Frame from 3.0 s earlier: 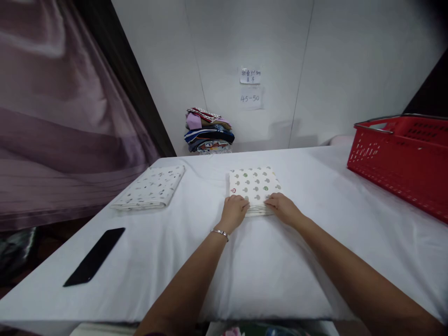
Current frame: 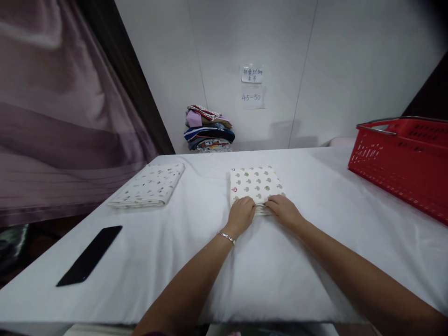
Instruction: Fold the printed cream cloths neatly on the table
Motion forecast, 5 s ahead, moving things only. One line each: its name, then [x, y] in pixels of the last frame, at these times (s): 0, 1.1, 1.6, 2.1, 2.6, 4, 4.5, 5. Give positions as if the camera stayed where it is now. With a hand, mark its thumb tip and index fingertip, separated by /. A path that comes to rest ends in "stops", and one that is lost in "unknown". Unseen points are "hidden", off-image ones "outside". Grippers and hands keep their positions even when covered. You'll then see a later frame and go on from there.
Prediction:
left hand: [254, 206]/[255, 208] [254, 209]/[258, 209] [257, 210]/[258, 205] [257, 208]/[258, 209] [258, 211]/[259, 213] [248, 196]/[244, 187] [249, 175]/[240, 169] [244, 176]/[236, 170]
right hand: [268, 206]/[265, 208] [271, 208]/[268, 209] [273, 207]/[267, 205] [274, 207]/[267, 206] [277, 209]/[271, 207] [257, 178]/[262, 169] stops

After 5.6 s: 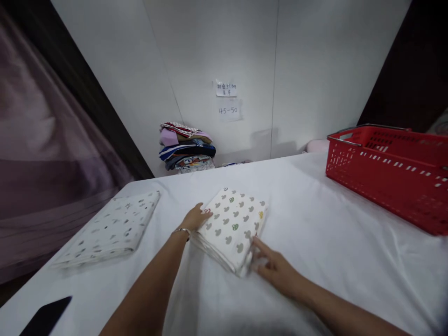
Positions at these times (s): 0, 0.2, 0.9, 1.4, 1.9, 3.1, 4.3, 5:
folded cream cloth with mushroom print: [232, 225] [236, 226] [232, 220] [234, 223] [234, 227] [249, 223] [251, 225] [244, 225]
left hand: [212, 213]/[204, 203] [220, 214]/[215, 202] [258, 263]/[248, 232] [262, 270]/[251, 237] [247, 286]/[244, 256] [226, 252]/[219, 241] [223, 204]/[217, 201] [224, 208]/[221, 199]
right hand: [258, 259]/[255, 234] [272, 222]/[268, 212] [267, 210]/[259, 200] [270, 209]/[262, 202] [263, 237]/[247, 232] [294, 241]/[282, 236] [246, 275]/[231, 258] [243, 277]/[232, 255]

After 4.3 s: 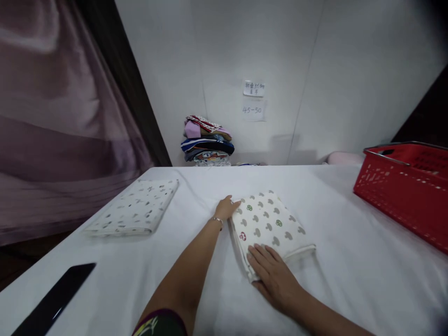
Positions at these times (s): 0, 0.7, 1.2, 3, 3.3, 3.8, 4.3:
folded cream cloth with mushroom print: [268, 229] [262, 227] [256, 229] [263, 225] stops
left hand: [239, 202]/[233, 198] [241, 206]/[238, 197] [247, 211]/[243, 200] [238, 234]/[228, 219] [249, 253]/[251, 245] [256, 254]/[258, 251] [255, 254]/[257, 257]
right hand: [259, 279]/[246, 258] [259, 281]/[248, 256] [270, 236]/[271, 219] [289, 231]/[296, 219] [296, 236]/[295, 224] [286, 253]/[280, 251] [289, 257]/[284, 259]

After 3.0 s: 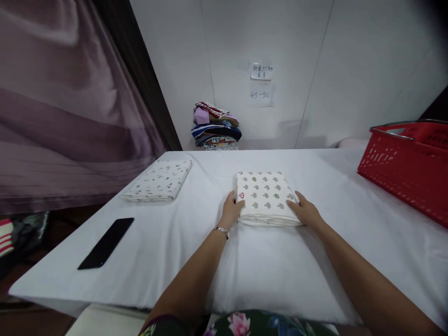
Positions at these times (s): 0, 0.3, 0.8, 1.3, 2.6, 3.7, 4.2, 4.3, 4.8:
left hand: [243, 201]/[235, 191] [253, 213]/[254, 207] [258, 215]/[260, 213] [258, 214]/[259, 217] [260, 218]/[262, 216] [260, 217]/[258, 220] [261, 220]/[264, 217] stops
right hand: [289, 201]/[296, 193] [294, 203]/[294, 194] [283, 214]/[279, 214] [286, 216]/[282, 219] [284, 219]/[280, 218] [285, 220]/[280, 220] [309, 216]/[304, 214] [305, 219]/[301, 217] [307, 218]/[298, 216]

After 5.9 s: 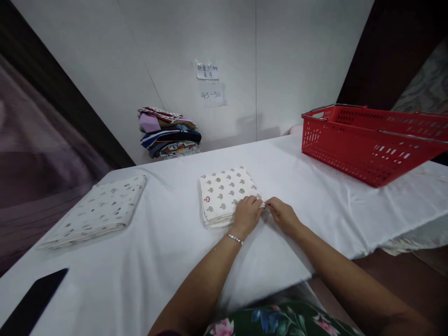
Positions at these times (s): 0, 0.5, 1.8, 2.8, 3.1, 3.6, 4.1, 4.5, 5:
folded cream cloth with mushroom print: [230, 194] [229, 194] [230, 193] [229, 195] [229, 196] [232, 195] [247, 189] [244, 184] [241, 184]
left hand: [262, 207]/[262, 203] [262, 206]/[263, 205] [257, 209]/[258, 208] [212, 214]/[213, 219] [208, 199]/[205, 193] [207, 201]/[200, 194] [224, 214]/[221, 203] [210, 196]/[208, 185] [204, 192]/[207, 185]
right hand: [269, 205]/[264, 205] [265, 209]/[262, 205] [265, 208]/[264, 203] [248, 211]/[246, 199] [238, 188]/[240, 178] [248, 191]/[250, 179] [256, 169]/[251, 160] [243, 210]/[236, 195] [246, 213]/[236, 196]

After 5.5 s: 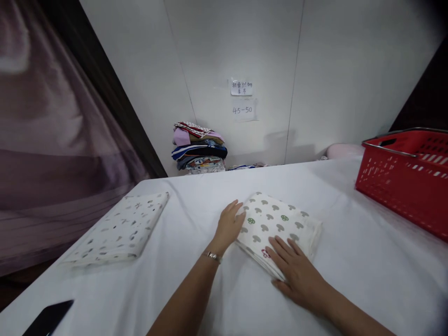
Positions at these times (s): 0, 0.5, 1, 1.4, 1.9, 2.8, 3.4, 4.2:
left hand: [243, 213]/[242, 204] [261, 214]/[253, 201] [278, 213]/[272, 199] [286, 214]/[280, 202] [293, 221]/[290, 215] [305, 231]/[303, 237] [312, 238]/[307, 236] [313, 240]/[307, 237]
right hand: [278, 278]/[264, 251] [280, 280]/[265, 251] [279, 285]/[265, 249] [273, 285]/[266, 248] [322, 221]/[312, 219] [319, 225]/[307, 220] [320, 225]/[311, 225] [319, 225]/[310, 223]

